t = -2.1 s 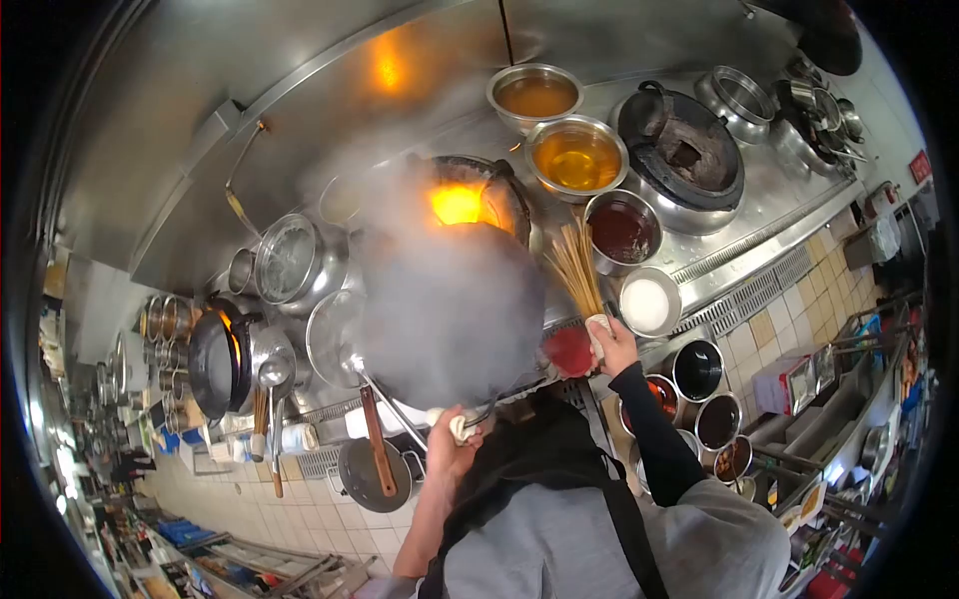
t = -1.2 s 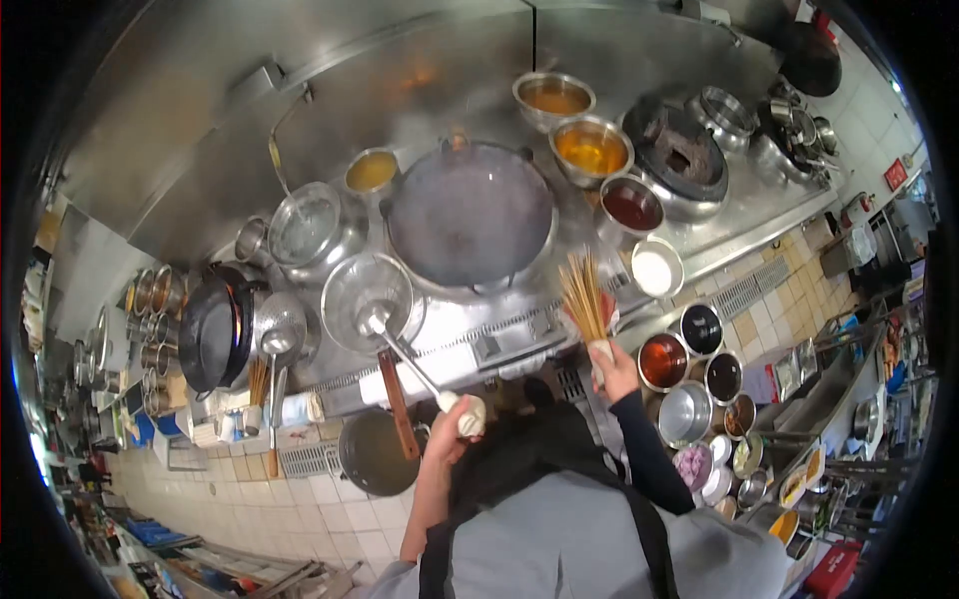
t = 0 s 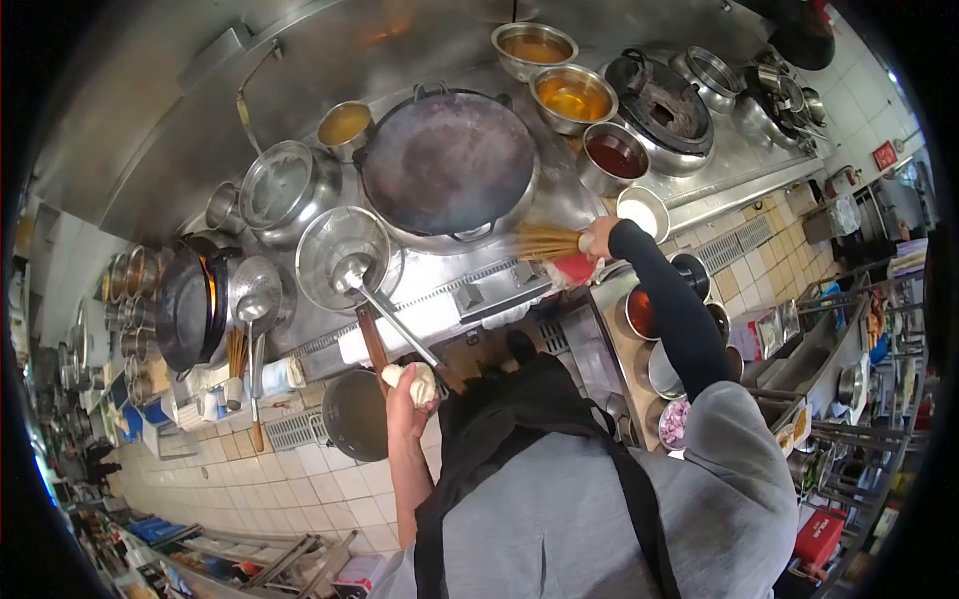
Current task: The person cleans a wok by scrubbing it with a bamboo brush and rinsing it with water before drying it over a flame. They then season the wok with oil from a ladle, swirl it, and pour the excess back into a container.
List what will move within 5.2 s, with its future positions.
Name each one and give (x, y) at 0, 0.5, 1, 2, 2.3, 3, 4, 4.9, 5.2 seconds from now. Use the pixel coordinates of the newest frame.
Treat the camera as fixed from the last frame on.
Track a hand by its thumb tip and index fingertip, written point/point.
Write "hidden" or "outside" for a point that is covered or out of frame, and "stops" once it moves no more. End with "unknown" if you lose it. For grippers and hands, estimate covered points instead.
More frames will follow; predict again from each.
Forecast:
bamboo wok brush: (560, 241) (570, 241) (562, 207) (611, 94) (614, 117) (637, 138) (637, 150) (617, 147) (607, 146)
rolled white cloth: (414, 383) (417, 378) (434, 346) (467, 267) (475, 239) (442, 251) (455, 253) (434, 304) (421, 310)
left hand: (411, 366)/(419, 369) (410, 361)/(421, 365) (429, 328)/(438, 334) (444, 249)/(468, 254) (471, 223)/(478, 234) (447, 239)/(452, 243) (456, 241)/(460, 245) (444, 293)/(439, 301) (431, 307)/(409, 314)
right hand: (592, 254)/(597, 237) (588, 275)/(597, 254) (596, 223)/(593, 209) (627, 122)/(622, 118) (630, 145)/(626, 142) (651, 173)/(650, 166) (651, 190)/(652, 178) (631, 188)/(634, 177) (623, 187)/(627, 176)

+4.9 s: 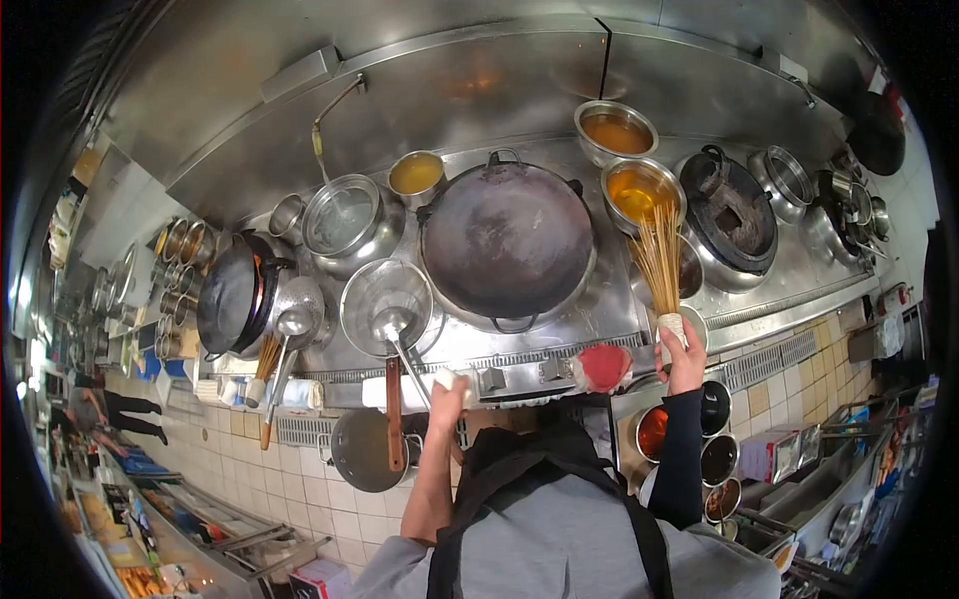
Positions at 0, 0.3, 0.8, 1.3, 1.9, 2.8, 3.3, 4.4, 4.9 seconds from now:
bamboo wok brush: (664, 280) (654, 278) (665, 286) (666, 288) (667, 280) (663, 275) (673, 196) (671, 223) (669, 222)
left hand: (467, 377)/(461, 381) (453, 382)/(433, 381) stops
right hand: (665, 329)/(674, 313) (657, 327)/(667, 311) (666, 335)/(674, 319) (668, 335)/(676, 320) (669, 329)/(678, 314) (664, 329)/(674, 310) (677, 229)/(686, 219) (683, 240)/(674, 245) (681, 241)/(673, 245)

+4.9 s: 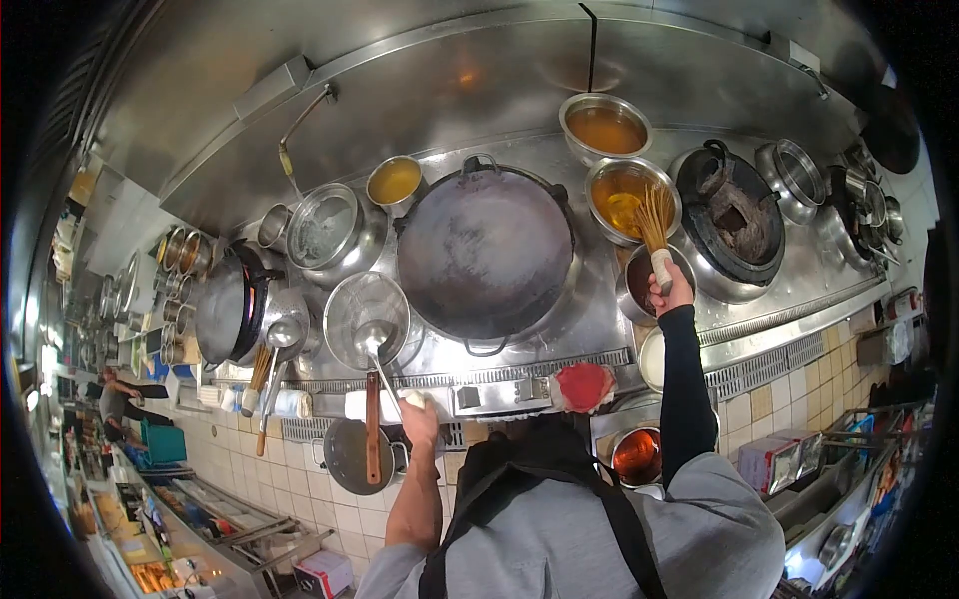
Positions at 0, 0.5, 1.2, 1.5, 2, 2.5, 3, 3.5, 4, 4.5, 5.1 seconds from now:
large black wok: (485, 255) (485, 255) (485, 255) (485, 255) (485, 255) (495, 262) (505, 275) (469, 266) (483, 256) (478, 256) (470, 255)
bamboo wok brush: (656, 237) (660, 237) (666, 223) (664, 222) (666, 223) (662, 228) (664, 225) (660, 230) (658, 227) (634, 206) (495, 204)
rolled white cloth: (415, 400) (416, 401) (415, 400) (415, 400) (463, 381) (466, 362) (434, 359) (443, 362) (478, 354) stops
left hand: (428, 399)/(410, 400) (428, 399)/(409, 399) (428, 399)/(411, 400) (428, 399)/(410, 400) (441, 361)/(463, 368) (464, 347)/(469, 354) (439, 345)/(442, 352) (452, 352)/(452, 353) (480, 341)/(481, 352) stops
right hand: (669, 259)/(660, 262) (678, 255)/(665, 256) (693, 244)/(663, 241) (692, 242)/(662, 240) (693, 242)/(665, 241) (690, 245)/(661, 247) (691, 242)/(665, 244) (688, 245)/(661, 248) (681, 240)/(663, 248) (654, 229)/(637, 232) (489, 224)/(495, 228)

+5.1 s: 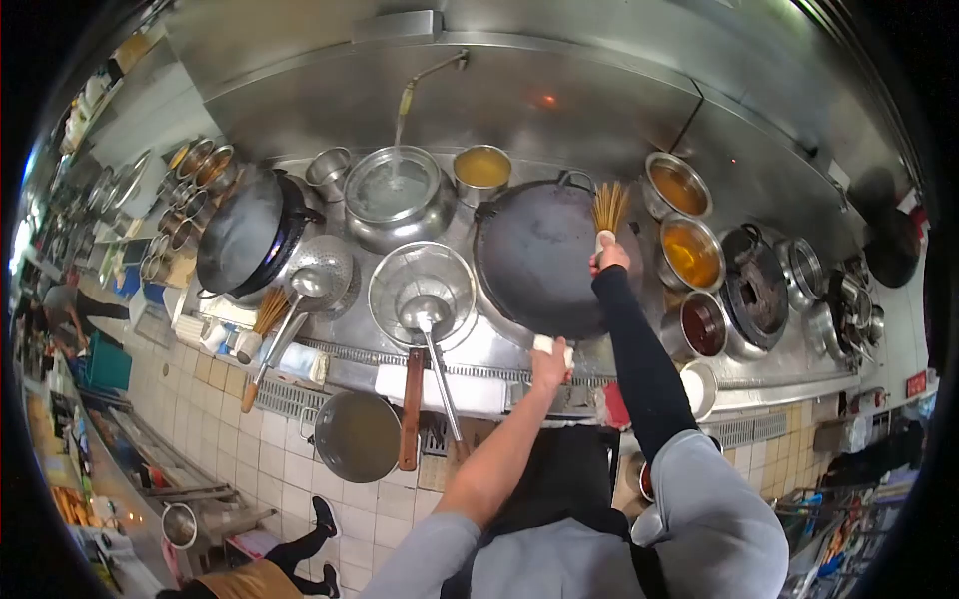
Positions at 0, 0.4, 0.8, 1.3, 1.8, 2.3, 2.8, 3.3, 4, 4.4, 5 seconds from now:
bamboo wok brush: (607, 220) (529, 299) (544, 267) (540, 265) (570, 226) (559, 304) (577, 264) (714, 219) (705, 261) (625, 222) (606, 244)
rolled white cloth: (551, 349) (544, 354) (516, 431) (479, 440) (540, 384) (551, 348) (552, 372) (477, 447) (484, 440) (481, 434) (464, 453)
left hand: (563, 337)/(562, 351) (555, 341)/(559, 357) (528, 417)/(526, 432) (490, 427)/(492, 439) (538, 365)/(549, 382) (559, 337)/(554, 342) (555, 353)/(557, 371) (477, 429)/(485, 440) (484, 422)/(491, 435) (484, 418)/(489, 429) (465, 435)/(471, 444)
right hand: (599, 235)/(597, 241) (560, 314)/(563, 295) (554, 297)/(565, 289) (560, 285)/(560, 274) (568, 248)/(579, 239) (587, 304)/(590, 298) (580, 283)/(587, 277) (715, 244)/(721, 236) (719, 272)/(723, 271) (646, 246)/(642, 242) (606, 285)/(615, 280)

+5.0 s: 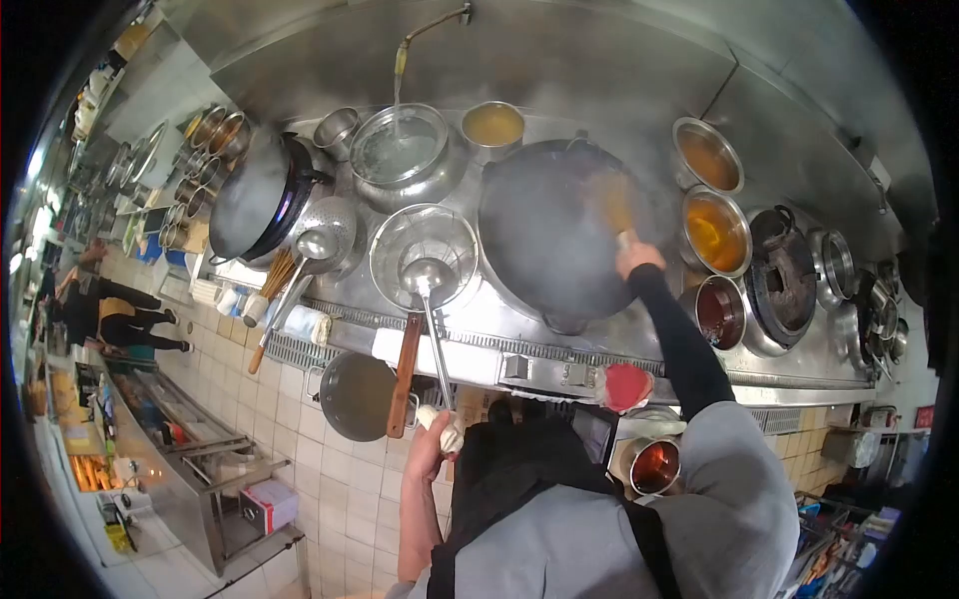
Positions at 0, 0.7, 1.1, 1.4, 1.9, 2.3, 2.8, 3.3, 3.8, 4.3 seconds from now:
bamboo wok brush: (619, 214) (565, 211) (676, 219) (642, 293) (690, 210) (651, 162) (614, 236) (691, 231) (649, 348) (647, 348)
rolled white cloth: (444, 428) (450, 437) (450, 440) (454, 427) (463, 433) (459, 437) (484, 420) (553, 355) (556, 325) (506, 384)
left hand: (444, 411)/(452, 419) (455, 422)/(461, 431) (454, 422)/(460, 429) (456, 411)/(461, 419) (467, 420)/(472, 429) (469, 425)/(469, 423) (496, 405)/(499, 405) (542, 325)/(561, 344) (567, 317)/(568, 325) (506, 362)/(511, 377)
right hand: (615, 260)/(626, 255) (565, 238)/(571, 239) (687, 245)/(693, 239) (679, 278)/(677, 268) (689, 238)/(693, 236) (650, 195)/(662, 192) (614, 272)/(615, 266) (706, 285)/(720, 265) (635, 388)/(660, 367) (456, 420)/(454, 414)

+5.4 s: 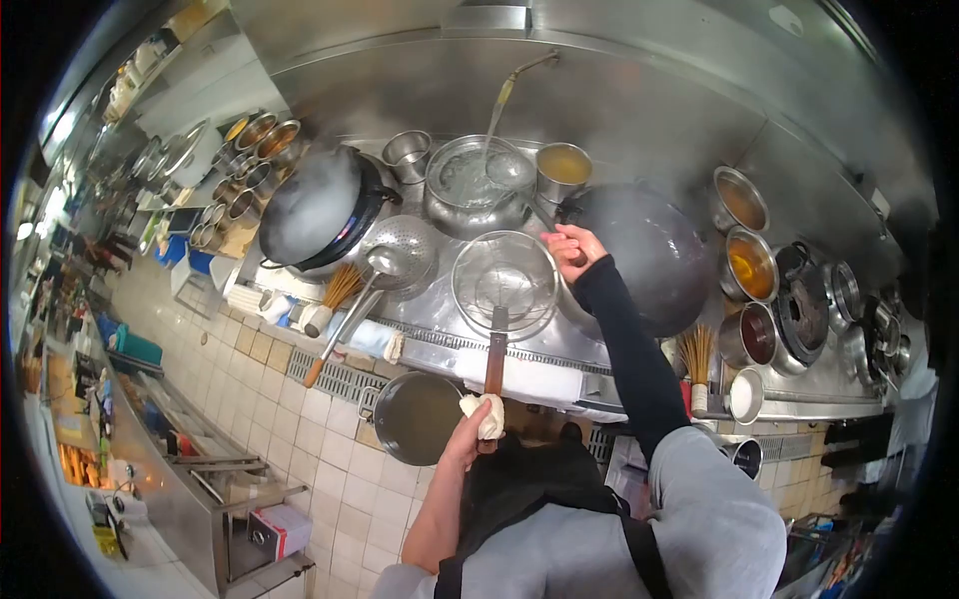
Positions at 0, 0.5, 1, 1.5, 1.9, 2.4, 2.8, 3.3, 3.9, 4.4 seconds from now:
large black wok: (637, 259) (637, 259) (637, 259) (637, 259) (637, 259) (641, 265) (651, 277) (616, 275) (641, 275) (645, 260)
rolled white cloth: (485, 415) (478, 415) (437, 405) (443, 412) (579, 364) (630, 340) (633, 369) (585, 384) (611, 351) (618, 339)
long-handled steel ladle: (539, 213) (658, 282) (650, 269) (729, 330) (691, 333) (746, 335) (748, 349) (698, 335) (717, 315) (547, 183)
left hand: (487, 403)/(495, 404) (480, 404)/(490, 407) (444, 393)/(450, 392) (451, 404)/(454, 399) (587, 350)/(589, 356) (639, 336)/(637, 338) (640, 360)/(639, 362) (589, 380)/(602, 382) (619, 350)/(618, 353) (632, 326)/(635, 335)
right hand: (560, 224)/(548, 233) (691, 305)/(679, 316) (678, 286)/(672, 295) (742, 377)/(745, 393) (669, 391)/(667, 393) (724, 434)/(732, 419) (728, 446)/(737, 430) (711, 463)/(725, 440) (696, 398)/(697, 389) (561, 231)/(565, 227)

